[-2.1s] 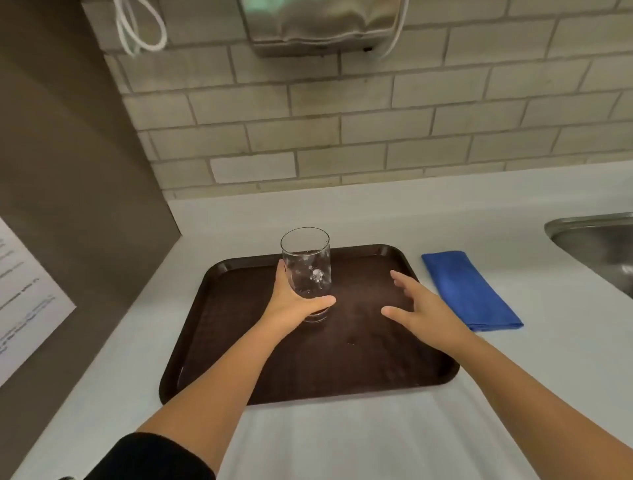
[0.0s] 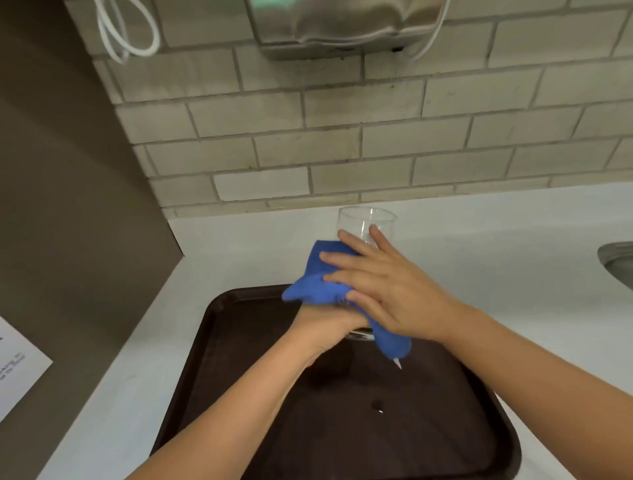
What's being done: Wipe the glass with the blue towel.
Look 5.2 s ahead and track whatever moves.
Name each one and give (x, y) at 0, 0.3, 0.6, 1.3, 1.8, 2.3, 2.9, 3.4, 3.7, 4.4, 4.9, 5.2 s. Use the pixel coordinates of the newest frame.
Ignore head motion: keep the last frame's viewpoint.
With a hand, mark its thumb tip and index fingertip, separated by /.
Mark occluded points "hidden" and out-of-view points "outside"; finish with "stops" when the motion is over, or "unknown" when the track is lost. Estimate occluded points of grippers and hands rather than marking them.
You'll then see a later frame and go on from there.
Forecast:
clear drinking glass: (364, 269) (355, 271) (355, 264) (331, 238) (352, 233) (337, 233) (317, 233) (293, 226) (296, 227) (302, 214) (295, 231) (291, 236)
blue towel: (341, 287) (327, 259) (365, 221) (358, 288) (361, 292) (305, 252) (331, 291) (295, 266) (328, 214) (319, 240) (314, 225) (305, 269)
left hand: (304, 278)/(341, 264) (373, 309)/(368, 288) (377, 302)/(372, 272) (351, 284)/(357, 246) (358, 249)/(326, 212) unknown
right hand: (340, 289)/(329, 276) (342, 260)/(330, 251) (374, 212)/(359, 188) (370, 258)/(345, 262) (382, 254)/(360, 250) (312, 224)/(317, 182) (343, 250)/(325, 245) (311, 232)/(331, 185) (337, 171)/(315, 176) (338, 207)/(337, 172) (329, 196)/(326, 152) (320, 231)/(318, 186)

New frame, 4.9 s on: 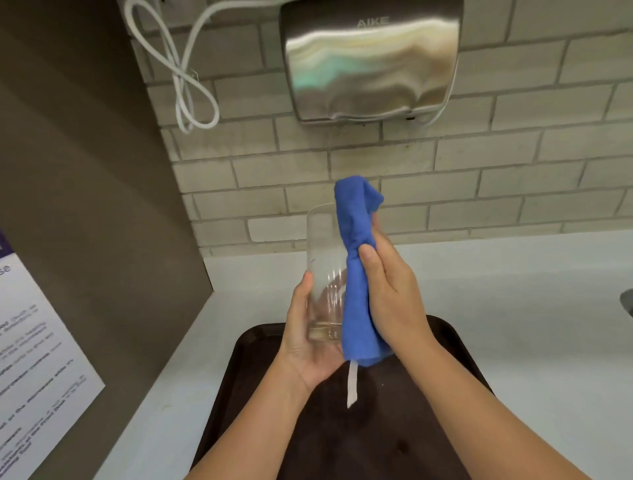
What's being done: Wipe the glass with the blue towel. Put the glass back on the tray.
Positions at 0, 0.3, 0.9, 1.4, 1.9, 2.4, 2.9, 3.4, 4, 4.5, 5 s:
clear drinking glass: (329, 272) (326, 277) (344, 269) (349, 265) (323, 271) (317, 278) (339, 256) (317, 253) (314, 238) (325, 277) (338, 333)
blue towel: (358, 270) (350, 303) (370, 257) (373, 312) (344, 264) (327, 271) (367, 291) (352, 234) (356, 255) (391, 333) (471, 342)
left hand: (322, 272)/(365, 277) (316, 280)/(362, 283) (356, 275)/(367, 269) (341, 257)/(325, 244) (329, 261)/(358, 269) (319, 258)/(354, 256) (321, 242)/(322, 240) (336, 258)/(348, 251) (336, 250)/(331, 231) (351, 290)/(308, 252) (365, 352)/(320, 311)
right hand: (359, 244)/(357, 208) (352, 273)/(350, 236) (368, 222)/(365, 199) (383, 266)/(363, 268) (342, 227)/(328, 205) (324, 239)/(317, 209) (382, 248)/(360, 258) (352, 197)/(327, 199) (363, 215)/(341, 229) (393, 291)/(376, 298) (480, 300)/(449, 296)

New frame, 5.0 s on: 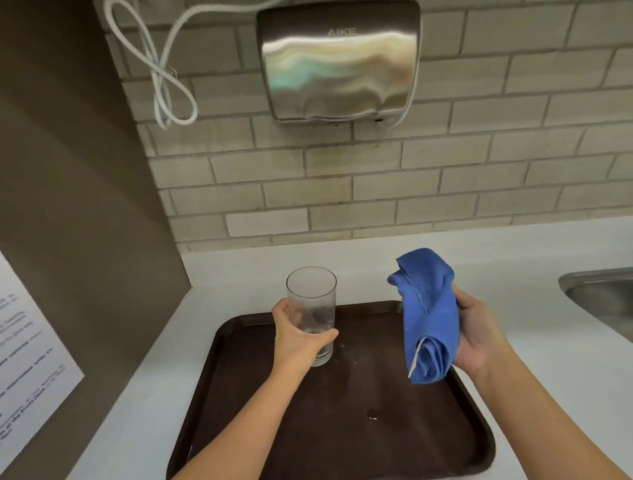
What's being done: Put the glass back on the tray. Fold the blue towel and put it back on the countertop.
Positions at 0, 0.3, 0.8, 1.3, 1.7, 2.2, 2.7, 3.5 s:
blue towel: (428, 315) (438, 323) (435, 329) (438, 325) (449, 305) (483, 304) (550, 331) (483, 354)
left hand: (338, 332)/(297, 297) (341, 338)/(301, 306) (345, 344)/(305, 311) (341, 367)/(286, 323) (427, 281)/(406, 248) (491, 230)/(501, 242) (531, 283)/(539, 284) (441, 304)/(435, 301)
right hand: (435, 278)/(410, 276) (445, 284)/(419, 282) (439, 289)/(415, 288) (447, 286)/(421, 286) (462, 273)/(442, 280) (507, 262)/(487, 243) (570, 290)/(553, 286) (465, 310)/(465, 296)

